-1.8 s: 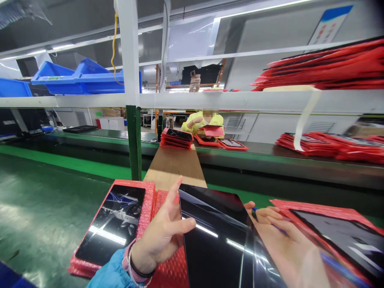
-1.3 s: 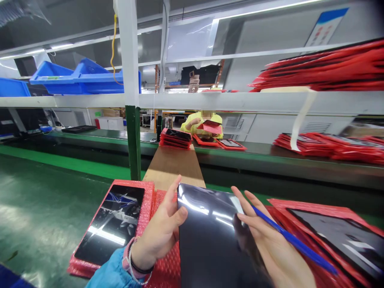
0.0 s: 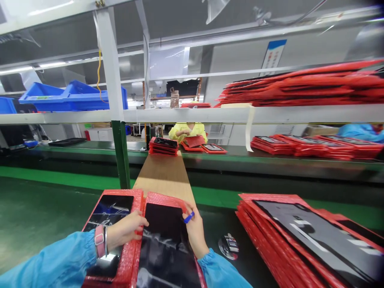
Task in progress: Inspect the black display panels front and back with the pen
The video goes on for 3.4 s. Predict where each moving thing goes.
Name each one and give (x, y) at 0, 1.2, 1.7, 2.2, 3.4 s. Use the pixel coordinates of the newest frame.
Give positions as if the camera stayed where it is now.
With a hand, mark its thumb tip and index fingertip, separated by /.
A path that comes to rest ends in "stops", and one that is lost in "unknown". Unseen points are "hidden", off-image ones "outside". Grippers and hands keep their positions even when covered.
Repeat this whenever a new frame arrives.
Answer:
blue pen: (189, 218) (250, 266) (210, 249) (203, 246) (252, 251)
black display panel: (166, 248) (106, 231) (110, 225) stops
black display panel: hidden (168, 237) (168, 237) (168, 237) (170, 218)
red bubble wrap sleeve: (167, 202) (129, 243) (131, 241) stops
left hand: (149, 212)/(150, 217) (107, 209)/(106, 207) (129, 218)/(130, 209) (151, 237)/(152, 224) (156, 205)/(149, 184)
right hand: (184, 205)/(185, 201) (241, 246)/(233, 233) (179, 235)/(189, 246) (176, 234)/(192, 252) (207, 226)/(202, 213)

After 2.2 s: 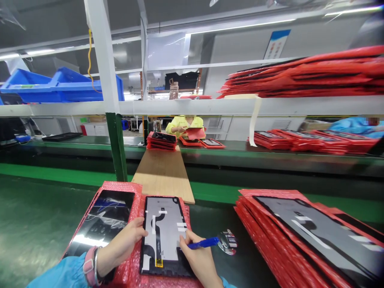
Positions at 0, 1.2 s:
blue pen: (203, 243) (259, 255)
black display panel: (165, 235) (169, 219)
left hand: (148, 236)/(150, 223) (154, 205)/(146, 181)
right hand: (175, 232)/(191, 250) (210, 227)/(203, 212)

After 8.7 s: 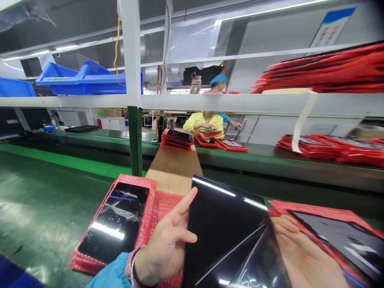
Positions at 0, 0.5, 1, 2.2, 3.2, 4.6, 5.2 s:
blue pen: hidden hidden (294, 242) (253, 267) (283, 281) (236, 262) outside
black display panel: (233, 238) (226, 238) (222, 241) (180, 248) (123, 221) (121, 213) (121, 213)
black display panel: hidden hidden hidden hidden (185, 243) (185, 243) (190, 217)
red bubble wrap sleeve: (167, 206) (167, 206) (167, 206) (167, 206) (156, 229) (141, 178) (141, 178)
left hand: (194, 248)/(196, 192) (182, 230)/(196, 189) (181, 215)/(193, 189) (162, 211)/(163, 213) (121, 193)/(123, 179) (163, 211)/(164, 217) (178, 200)/(172, 181)

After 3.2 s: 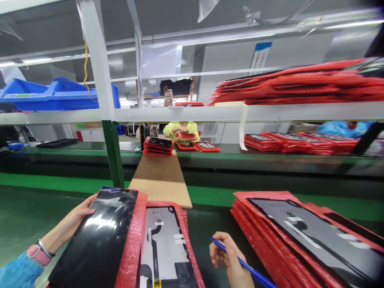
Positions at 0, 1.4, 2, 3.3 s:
blue pen: (243, 263) (209, 256) (269, 264) (264, 253)
black display panel: (99, 238) (95, 230) stops
black display panel: (167, 248) (167, 248) (164, 222) (172, 218)
red bubble wrap sleeve: (133, 240) (116, 191) stops
left hand: (99, 209)/(103, 195) (145, 221)/(146, 226) (153, 207)/(149, 189) (152, 203)/(146, 182)
right hand: (225, 237)/(213, 241) (185, 238)/(194, 257) (218, 222)/(206, 225) (210, 219)/(205, 224)

